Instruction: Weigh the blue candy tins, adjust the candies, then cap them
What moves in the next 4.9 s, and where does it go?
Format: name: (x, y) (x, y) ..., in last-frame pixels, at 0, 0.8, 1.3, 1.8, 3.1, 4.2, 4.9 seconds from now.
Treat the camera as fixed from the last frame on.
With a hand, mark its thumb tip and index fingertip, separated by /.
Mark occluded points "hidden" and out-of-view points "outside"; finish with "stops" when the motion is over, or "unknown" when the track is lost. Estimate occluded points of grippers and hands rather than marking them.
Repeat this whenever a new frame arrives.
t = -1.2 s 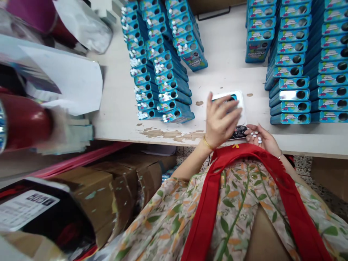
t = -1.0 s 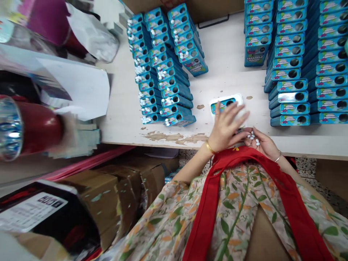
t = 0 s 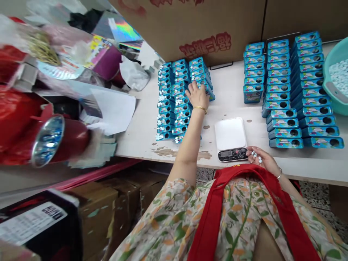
blue candy tin: (205, 91) (251, 98) stops
blue candy tin: (200, 86) (200, 86) (200, 86) (200, 86) (200, 86) (202, 83) (230, 132)
handful of white candies: (257, 157) (261, 159) (265, 165) (261, 161) (256, 157) (258, 155) (260, 159)
left hand: (214, 88)/(207, 90) (252, 149)/(252, 141) (262, 160)/(262, 157) (251, 157)/(256, 151) (245, 149)/(246, 139) (213, 80)/(208, 77) (234, 130)/(233, 128)
right hand: (254, 149)/(250, 148) (261, 149)/(252, 148) (262, 150)/(257, 151) (258, 148)/(253, 148) (253, 145)/(248, 146) (255, 147)/(250, 147) (260, 149)/(251, 149)

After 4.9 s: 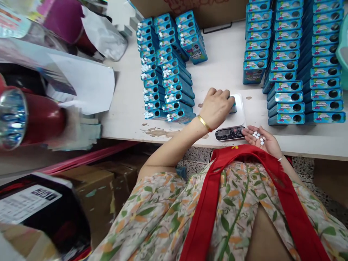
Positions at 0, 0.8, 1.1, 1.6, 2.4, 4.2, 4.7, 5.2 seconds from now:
left hand: (232, 105)/(231, 103) (257, 138)/(258, 137) (235, 107)/(240, 103) (244, 125)/(249, 117) (256, 142)/(255, 142) (205, 104)/(207, 95) (202, 106)/(203, 100) (206, 108)/(208, 102)
right hand: (258, 128)/(250, 127) (257, 130)/(255, 132) (255, 128)/(247, 129) (261, 117)/(246, 120) (264, 119)/(246, 123) unknown

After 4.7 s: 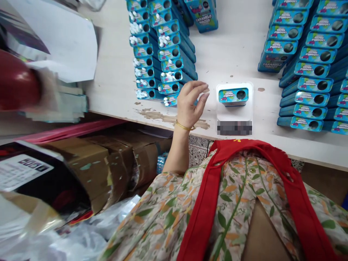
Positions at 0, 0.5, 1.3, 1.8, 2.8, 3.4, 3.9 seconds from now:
blue candy tin: (233, 96) (233, 96) (233, 96) (233, 96) (233, 96) (240, 94) (274, 65)
left hand: (208, 95)/(210, 87) (212, 98)/(215, 90) (225, 103)/(224, 81) (218, 99)/(215, 72) (237, 112)/(236, 77) (246, 104)/(246, 83) (264, 44)/(261, 18)

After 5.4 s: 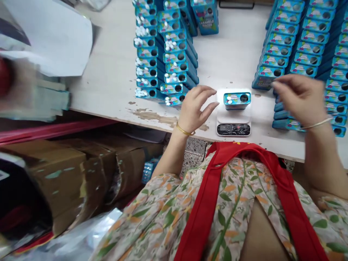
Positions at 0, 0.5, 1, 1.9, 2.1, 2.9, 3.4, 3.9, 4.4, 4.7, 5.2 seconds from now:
handful of white candies: hidden hidden hidden (250, 120) (252, 120) (262, 134) (259, 136) (256, 137) stops
left hand: (218, 103)/(217, 95) (221, 104)/(223, 95) (235, 115)/(231, 90) (232, 116)/(235, 111) (235, 115)/(236, 104) (262, 142)/(262, 140) (262, 146)/(261, 143) (247, 99)/(246, 99) (262, 142)/(261, 141) (261, 138)/(261, 137) (257, 135)/(257, 135)

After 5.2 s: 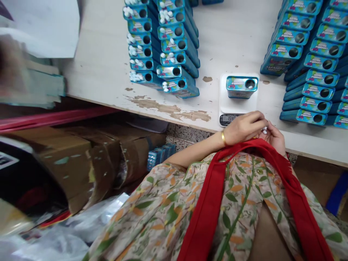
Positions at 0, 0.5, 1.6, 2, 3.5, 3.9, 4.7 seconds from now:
blue candy tin: (212, 2) (212, 2) outside (221, 8) (220, 79) (227, 81) (227, 88)
handful of white candies: (265, 130) (261, 125) (267, 122) hidden (251, 122) (241, 105) (246, 105)
left hand: (265, 127)/(265, 127) (266, 125)/(266, 113) outside (229, 12)/(219, 14) (245, 117)/(247, 105) (227, 89)/(221, 73) (224, 101)/(229, 94)
right hand: (265, 121)/(260, 119) (266, 116)/(261, 116) (268, 113)/(262, 111) (251, 101)/(247, 107) (251, 113)/(248, 113) (246, 91)/(239, 93) (245, 95)/(243, 89)

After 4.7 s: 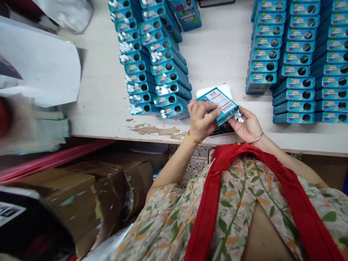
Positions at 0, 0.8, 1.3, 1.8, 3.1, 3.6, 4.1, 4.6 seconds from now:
blue candy tin: (219, 106) (212, 97) (212, 97) (212, 97) (212, 97) (243, 97) (261, 91) (261, 91)
blue candy tin: (186, 13) (186, 13) (186, 13) (186, 13) (186, 13) (186, 13) (186, 13) (196, 27)
handful of white candies: (239, 117) (248, 127) (256, 133) (247, 130) (254, 131) (252, 133) (252, 129) (253, 128)
left hand: (218, 116)/(221, 110) (241, 130)/(244, 118) (250, 130)/(251, 131) (223, 104)/(226, 103) (250, 144)/(251, 141) (244, 103)/(246, 87) (232, 39)/(223, 16) (197, 28)/(196, 22)
right hand: (236, 107)/(233, 103) (245, 118)/(241, 115) (252, 123)/(249, 120) (244, 122)/(239, 120) (250, 124)/(246, 119) (247, 126)/(242, 123) (250, 123)/(243, 122) (248, 122)/(243, 121)

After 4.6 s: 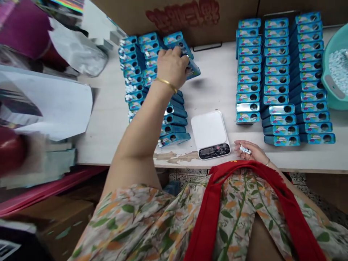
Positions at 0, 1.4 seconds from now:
blue candy tin: (189, 67) (206, 122)
left hand: (189, 69)/(189, 64) (239, 153)/(242, 153)

